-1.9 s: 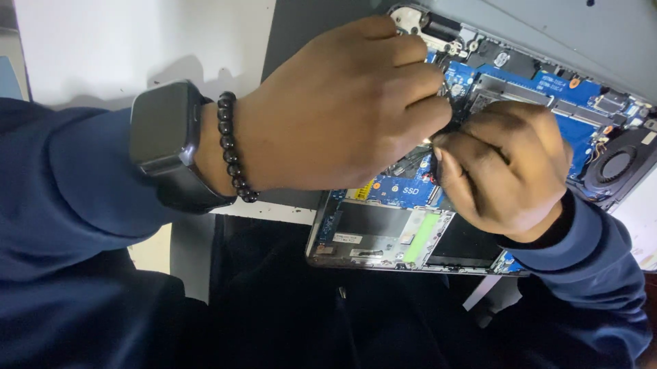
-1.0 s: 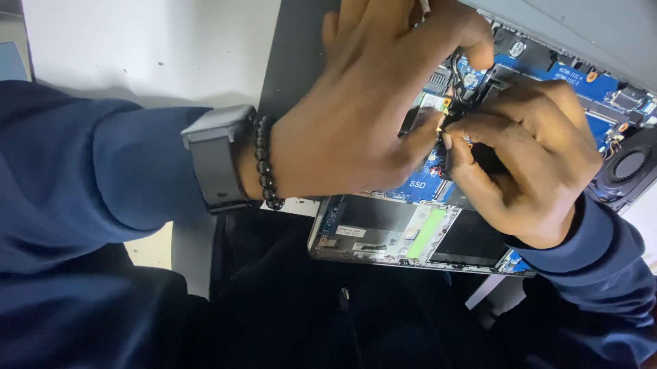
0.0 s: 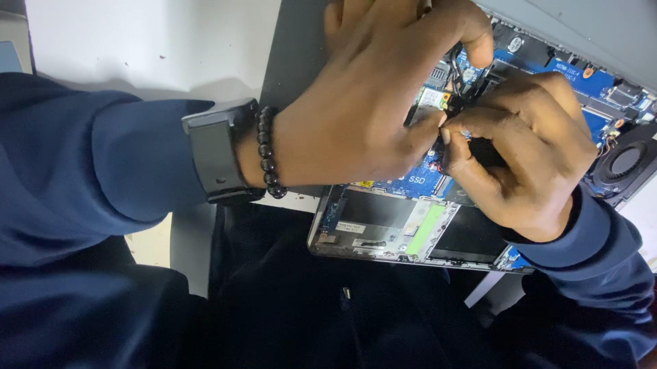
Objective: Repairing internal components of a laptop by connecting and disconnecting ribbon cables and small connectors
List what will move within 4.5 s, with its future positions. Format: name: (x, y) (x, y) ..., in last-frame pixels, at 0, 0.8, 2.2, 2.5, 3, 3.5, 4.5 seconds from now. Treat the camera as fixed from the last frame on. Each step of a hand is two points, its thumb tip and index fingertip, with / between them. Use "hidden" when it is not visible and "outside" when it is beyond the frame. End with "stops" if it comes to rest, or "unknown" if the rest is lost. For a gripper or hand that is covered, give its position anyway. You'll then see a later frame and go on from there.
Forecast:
left hand: (425, 100)/(463, 62) (415, 108)/(465, 65) (424, 118)/(463, 84) (421, 116)/(463, 83) (420, 114)/(462, 84) (425, 120)/(453, 112) (443, 117)/(463, 100)
right hand: (453, 122)/(457, 123) (456, 119)/(461, 124) (451, 118)/(460, 124) (452, 120)/(459, 125) (448, 126)/(457, 124) (446, 129)/(454, 125) (512, 147)/(476, 126)

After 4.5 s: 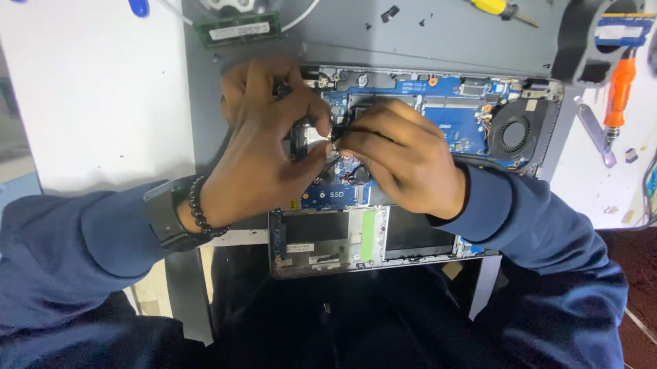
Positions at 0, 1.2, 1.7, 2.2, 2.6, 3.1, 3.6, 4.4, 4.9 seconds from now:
thin black antenna cable: (334, 147) (346, 157) hidden hidden hidden hidden (350, 166) stops
small translucent plastic cover: hidden hidden (478, 218) (539, 259) (495, 212) (503, 213) (515, 213) (515, 211) (504, 204)
left hand: (324, 144)/(324, 130) (325, 154)/(332, 129) (340, 170)/(349, 161) (352, 192)/(339, 155) (349, 221)/(338, 158) (370, 211)/(334, 153) (364, 186)/(326, 171) (363, 188)/(344, 151) (351, 175)/(335, 152)
right hand: (356, 152)/(340, 145) (368, 162)/(361, 153) (501, 226)/(517, 236) (557, 262)/(569, 250) (506, 217)/(514, 210) (520, 211)/(524, 210) (531, 210)/(530, 211) (528, 214)/(530, 214) (520, 202)/(522, 206)

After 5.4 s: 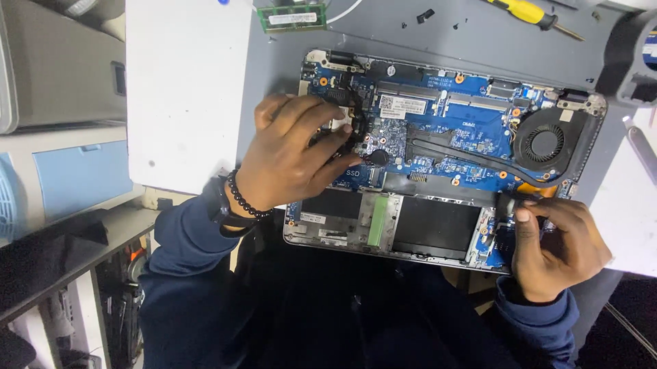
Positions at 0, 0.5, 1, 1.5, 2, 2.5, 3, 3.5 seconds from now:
small translucent plastic cover: (507, 208) (514, 208) (514, 211) (516, 212) (522, 211) (524, 210) (526, 207) (521, 209)
left hand: (363, 163)/(345, 136) (370, 181)/(339, 141) (359, 162)/(341, 145) (359, 160)/(342, 145) (353, 162)/(343, 143) (355, 167)/(346, 145) (358, 173)/(346, 142) (361, 169)/(348, 141)
right hand: (524, 205)/(531, 210) (532, 201)/(533, 207) (535, 204)/(535, 211) (536, 204)/(538, 212) (544, 200)/(544, 206) stops

